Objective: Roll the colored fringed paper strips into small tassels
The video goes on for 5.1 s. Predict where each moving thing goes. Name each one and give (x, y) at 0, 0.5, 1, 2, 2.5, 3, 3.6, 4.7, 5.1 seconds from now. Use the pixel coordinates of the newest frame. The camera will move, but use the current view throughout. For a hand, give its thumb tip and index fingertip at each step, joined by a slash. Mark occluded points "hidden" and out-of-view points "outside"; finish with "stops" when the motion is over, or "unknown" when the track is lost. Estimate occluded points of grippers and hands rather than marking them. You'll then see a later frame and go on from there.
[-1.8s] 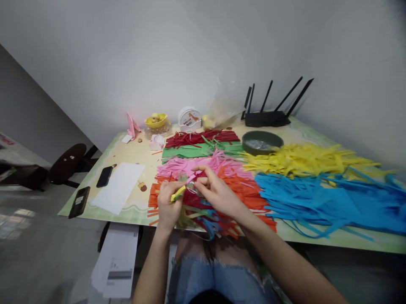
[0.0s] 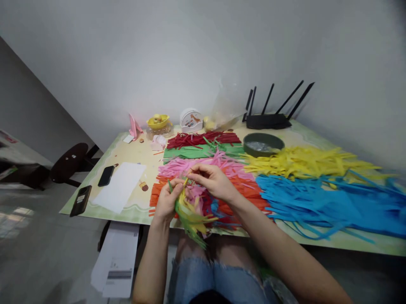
right hand: (189, 174)/(188, 176) (194, 184)/(194, 179) (195, 183)/(196, 179) (197, 184)/(197, 180) (197, 183)/(199, 180) (198, 183)/(198, 179) (196, 183)/(197, 180) (184, 179)/(182, 181) unknown

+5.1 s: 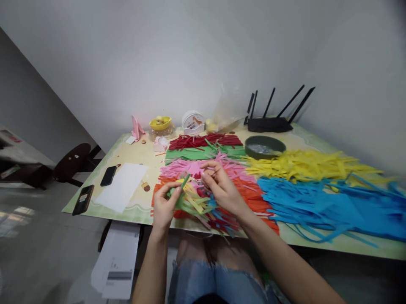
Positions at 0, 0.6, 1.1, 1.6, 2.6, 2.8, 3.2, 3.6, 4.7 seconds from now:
multicolored paper tassel bunch: (198, 203) (198, 209) (198, 210) (197, 203) (196, 198) (185, 201) (177, 204) (194, 226) (198, 278)
metal needle: hidden hidden hidden hidden (226, 62) (188, 16) (236, 47) (263, 63) hidden
thin white ribbon: hidden hidden hidden hidden (198, 139) (193, 119) (169, 107) (236, 133) hidden
left hand: (181, 187)/(181, 185) (185, 186)/(184, 180) (184, 187)/(183, 181) (184, 188)/(186, 186) (174, 178)/(175, 175) (165, 211)/(168, 207) (212, 228)/(209, 226) (119, 259)/(125, 268) (171, 239)/(173, 219)

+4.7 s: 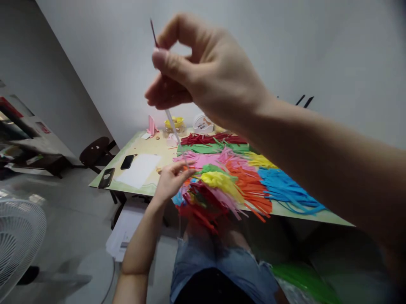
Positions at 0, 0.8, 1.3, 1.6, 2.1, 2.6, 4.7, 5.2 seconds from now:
multicolored paper tassel bunch: (206, 194) (154, 216) (172, 218) (198, 206) (201, 209) (191, 221) (193, 252) (160, 211)
thin white ribbon: (173, 125) hidden hidden hidden (170, 209) (191, 241) (288, 121) (184, 159)
left hand: (190, 170)/(191, 165) (144, 205)/(137, 215) (168, 203)/(162, 215) (186, 194)/(184, 204) (163, 189)/(162, 197) (195, 243)/(195, 259) (201, 244)/(201, 241) unknown

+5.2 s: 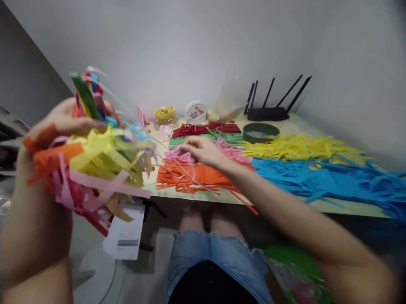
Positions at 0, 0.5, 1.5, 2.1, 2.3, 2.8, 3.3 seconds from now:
multicolored paper tassel bunch: (151, 220) (99, 171) (172, 181) (180, 180) (183, 181) (184, 189) (167, 179)
thin white ribbon: (171, 160) (158, 148) (176, 145) (184, 157) (176, 159) (175, 162) (154, 156)
right hand: (181, 149)/(181, 154) (192, 150)/(194, 155) (184, 133)/(185, 139) (181, 147)/(183, 150) (193, 164)/(192, 167) (178, 156)/(174, 157) (162, 166)/(158, 154)

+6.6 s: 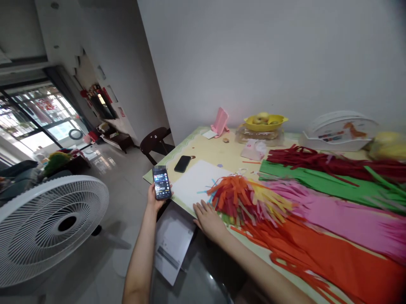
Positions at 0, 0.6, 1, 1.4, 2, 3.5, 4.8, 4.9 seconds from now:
dark smartphone with patterned case: (161, 182) (165, 177) (167, 174) stops
white cardboard packaging envelope: (173, 245) (173, 245) (173, 245) (173, 245) (175, 249) hidden outside outside
right hand: (196, 219)/(192, 207) (201, 221)/(199, 209) (203, 220)/(199, 210) (196, 262)/(187, 251) outside outside outside outside

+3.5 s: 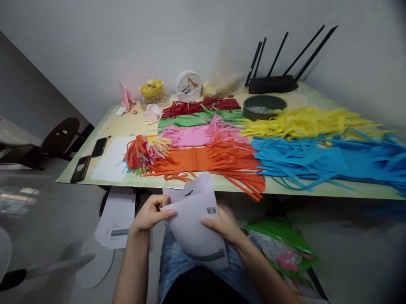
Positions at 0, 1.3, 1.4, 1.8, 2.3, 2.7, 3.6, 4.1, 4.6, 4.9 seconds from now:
white cardboard packaging envelope: (195, 224) (182, 199) (181, 199) (174, 185) (183, 185) (185, 190) (186, 199) (186, 204) (187, 206) (187, 211)
left hand: (176, 209)/(158, 211) (159, 184)/(161, 198) (158, 184)/(162, 196) (158, 190)/(164, 198) (165, 195)/(168, 193) (169, 193)/(166, 185) (165, 193)/(162, 197) (168, 193)/(166, 191) (168, 193)/(168, 189) (163, 197)/(171, 200)
right hand: (201, 219)/(197, 209) (205, 184)/(201, 189) (205, 187)/(202, 195) (201, 191)/(197, 196) (206, 197)/(202, 204) (206, 185)/(213, 177) (214, 186)/(218, 189) (215, 189)/(218, 188) (213, 189)/(213, 183) (216, 192)/(209, 201)

